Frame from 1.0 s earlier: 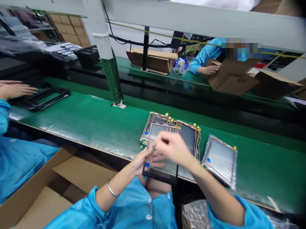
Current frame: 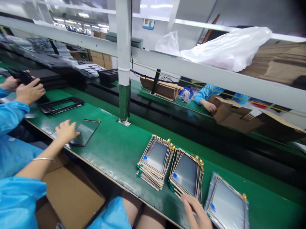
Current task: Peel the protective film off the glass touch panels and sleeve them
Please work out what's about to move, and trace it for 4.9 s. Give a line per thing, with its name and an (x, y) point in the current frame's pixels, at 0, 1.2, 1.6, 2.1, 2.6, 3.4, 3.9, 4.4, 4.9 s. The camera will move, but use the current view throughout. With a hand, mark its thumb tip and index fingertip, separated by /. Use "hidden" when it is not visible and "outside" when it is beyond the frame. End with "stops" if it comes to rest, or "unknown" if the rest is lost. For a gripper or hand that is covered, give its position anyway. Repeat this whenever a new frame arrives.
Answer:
glass touch panel: (85, 132) (79, 134) (79, 134) hidden hidden hidden hidden hidden hidden
glass touch panel: (157, 155) (157, 151) (157, 169) (149, 199) (149, 217) (156, 200) (161, 168) (162, 173) (158, 179)
left hand: (93, 127)/(93, 124) (160, 139)/(156, 129) (157, 164)/(162, 159) (155, 193)/(162, 188) (153, 213)/(164, 212) (155, 182)/(163, 182) (157, 168)/(159, 155) (157, 176)/(161, 160) (149, 168)/(160, 167)
right hand: (184, 197)/(181, 195) (168, 154)/(172, 149) (191, 163)/(175, 165) (188, 187)/(182, 192) (184, 195)/(180, 196) outside unknown

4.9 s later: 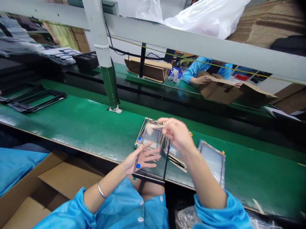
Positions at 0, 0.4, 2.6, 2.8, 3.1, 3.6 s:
glass touch panel: (153, 153) (146, 142) hidden hidden hidden hidden
glass touch panel: hidden hidden hidden (179, 140) (186, 156) (162, 173)
left hand: (144, 145)/(153, 143) (138, 143)/(142, 133) unknown
right hand: (171, 126)/(172, 132) (169, 171)/(168, 170) unknown

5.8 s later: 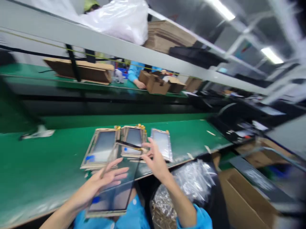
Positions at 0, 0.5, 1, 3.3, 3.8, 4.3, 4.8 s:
glass touch panel: (115, 180) (134, 154) (122, 166) outside outside stops
glass touch panel: (102, 146) (102, 146) (102, 146) (102, 146) (102, 148) (106, 184) (94, 209)
right hand: (142, 156)/(145, 140) (147, 158)/(151, 160) (179, 189)/(178, 192) (130, 166)/(130, 163) (107, 167)/(111, 156) (127, 146)/(126, 155) (115, 165)/(119, 170)

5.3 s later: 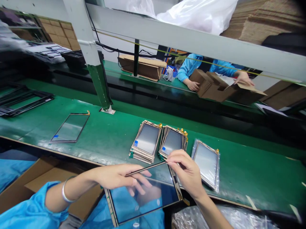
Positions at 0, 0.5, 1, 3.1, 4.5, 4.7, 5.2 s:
glass touch panel: (143, 193) (146, 165) (152, 145) (102, 135) (100, 132) stops
glass touch panel: (147, 139) (147, 139) (147, 139) (147, 139) (152, 166) (176, 188) (165, 190)
left hand: (141, 184)/(153, 178) (139, 154)/(147, 147) (148, 148)/(150, 138) (102, 132)/(98, 121) (136, 160)/(141, 155) (146, 180)/(151, 176) (151, 184)/(157, 180)

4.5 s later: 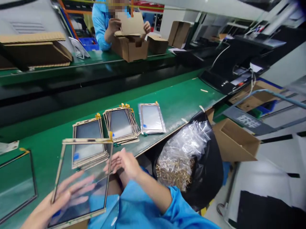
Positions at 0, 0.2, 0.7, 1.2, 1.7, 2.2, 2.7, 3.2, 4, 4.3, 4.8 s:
glass touch panel: (82, 181) (104, 188) (91, 205) outside outside (88, 226) (86, 221) (83, 222) (79, 221) (83, 219) (79, 180)
left hand: (70, 187)/(82, 171) (90, 196)/(103, 181) (87, 203)/(104, 184) (72, 222)/(98, 193) outside/(112, 198) (84, 221)/(106, 194) (83, 217)/(103, 193) (81, 218)/(102, 193) (79, 219)/(100, 195) (80, 218)/(100, 193) (66, 178)/(82, 161)
right hand: (120, 148)/(108, 162) (130, 144)/(126, 161) (119, 157)/(117, 159) (104, 163)/(99, 170) (122, 169)/(115, 175) (119, 164)/(117, 164) (115, 162)/(116, 168) (112, 165)/(109, 163) (108, 165)/(106, 170) (111, 163)/(107, 170) (160, 164)/(159, 171)

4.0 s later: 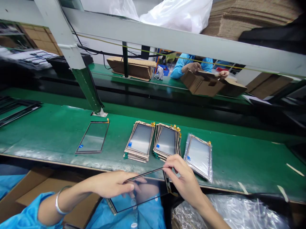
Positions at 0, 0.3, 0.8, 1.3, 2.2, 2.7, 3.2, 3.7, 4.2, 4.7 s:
glass touch panel: (138, 190) (138, 191) (139, 161) (149, 146) (140, 157) (117, 155) (45, 140) stops
glass touch panel: (141, 139) (141, 139) (141, 139) (141, 139) (141, 139) (141, 139) (141, 139) (140, 139) (142, 155) (132, 172)
left hand: (137, 189)/(148, 184) (137, 188)/(147, 182) (135, 153)/(141, 148) (145, 147)/(149, 138) (134, 149)/(142, 141) (107, 152)/(111, 143) (49, 133)/(45, 127) (138, 130)/(138, 126) (139, 147)/(144, 138) (135, 168)/(144, 159)
right hand: (167, 168)/(165, 171) (168, 168)/(164, 170) (214, 209)/(210, 214) unknown

